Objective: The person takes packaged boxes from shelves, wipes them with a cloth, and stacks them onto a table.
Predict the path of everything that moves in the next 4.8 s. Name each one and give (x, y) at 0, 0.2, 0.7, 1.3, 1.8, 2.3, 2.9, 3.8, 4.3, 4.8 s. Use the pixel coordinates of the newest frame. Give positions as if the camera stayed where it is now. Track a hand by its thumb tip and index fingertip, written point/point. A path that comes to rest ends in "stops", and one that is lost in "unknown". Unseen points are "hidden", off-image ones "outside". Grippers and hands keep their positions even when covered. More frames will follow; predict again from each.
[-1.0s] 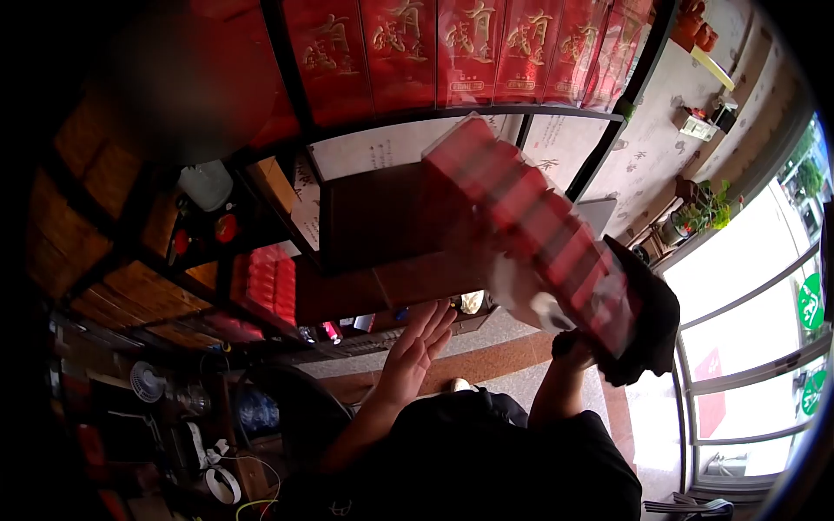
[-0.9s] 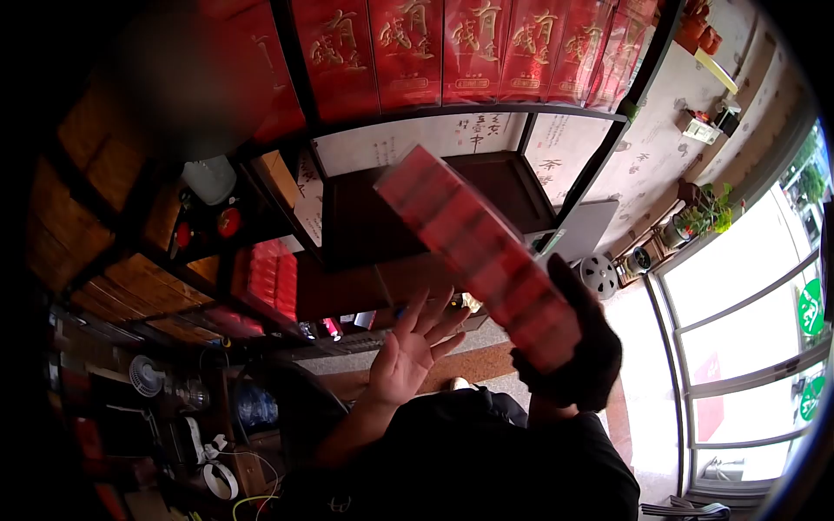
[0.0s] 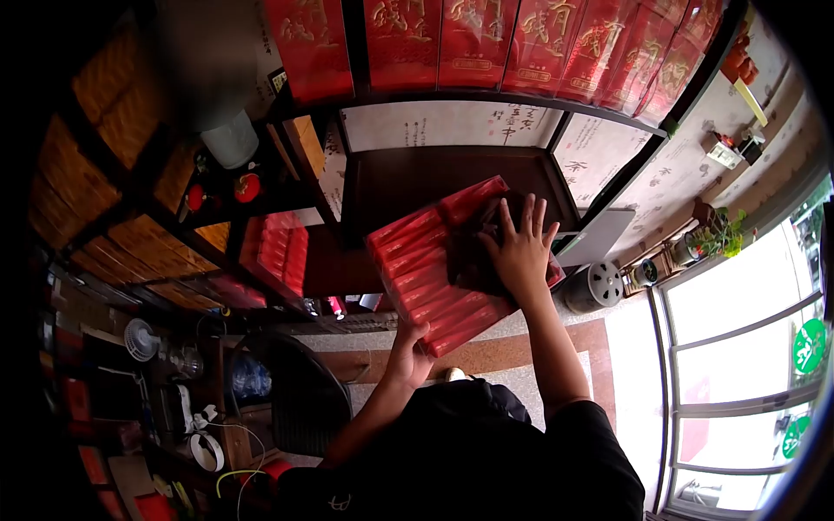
clear box of red packets: (456, 264) (461, 259) (462, 271) (461, 268) (456, 271) (455, 265) (476, 264) (478, 306) (492, 286) (466, 293)
dark brown cloth: (485, 247) (433, 277) (479, 239) (472, 243) (493, 225) (538, 271) (462, 329) (575, 255) (490, 325) (510, 275)
left hand: (417, 320)/(422, 296) (431, 333)/(425, 302) (421, 331)/(421, 307) (410, 323)/(420, 305) (414, 322)/(415, 301) (410, 317)/(415, 298) (411, 309)/(457, 306) (434, 373)/(411, 324) (435, 375)/(416, 326) (432, 365)/(408, 328)
right hand: (473, 242)/(494, 205) (411, 294)/(420, 243) (453, 236)/(469, 196) (452, 246)/(461, 207) (478, 218)/(482, 184) (543, 265)/(543, 239) (459, 345)/(453, 331) (580, 257)/(572, 251) (468, 344)/(456, 321) (498, 268)/(507, 249)

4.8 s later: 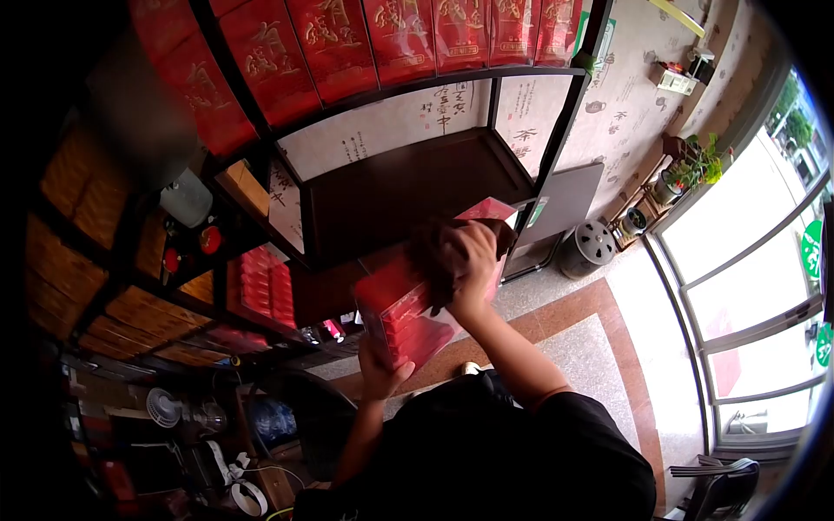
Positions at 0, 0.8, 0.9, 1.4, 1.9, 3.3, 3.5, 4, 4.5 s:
clear box of red packets: (427, 287) (420, 254) (418, 246) (405, 253) (408, 244) (422, 238) (474, 212) (406, 249) (405, 269)
dark brown cloth: (450, 258) (433, 237) (407, 262) (449, 224) (398, 296) (518, 244) (594, 251) (419, 319) (438, 236)
left hand: (411, 363)/(381, 332) (387, 330)/(381, 304) (377, 322)/(379, 299) (354, 317)/(376, 295) (339, 322)/(371, 290) (397, 326)/(405, 305) (411, 325)/(400, 296) (336, 319)/(365, 277) (369, 324)/(376, 304)
right hand: (436, 254)/(440, 233) (405, 263)/(405, 216) (389, 297)/(373, 254) (424, 239)/(425, 202) (403, 335)/(377, 307) (517, 227)/(517, 210) (555, 256)/(561, 238) (418, 338)/(393, 332) (426, 254)/(409, 209)

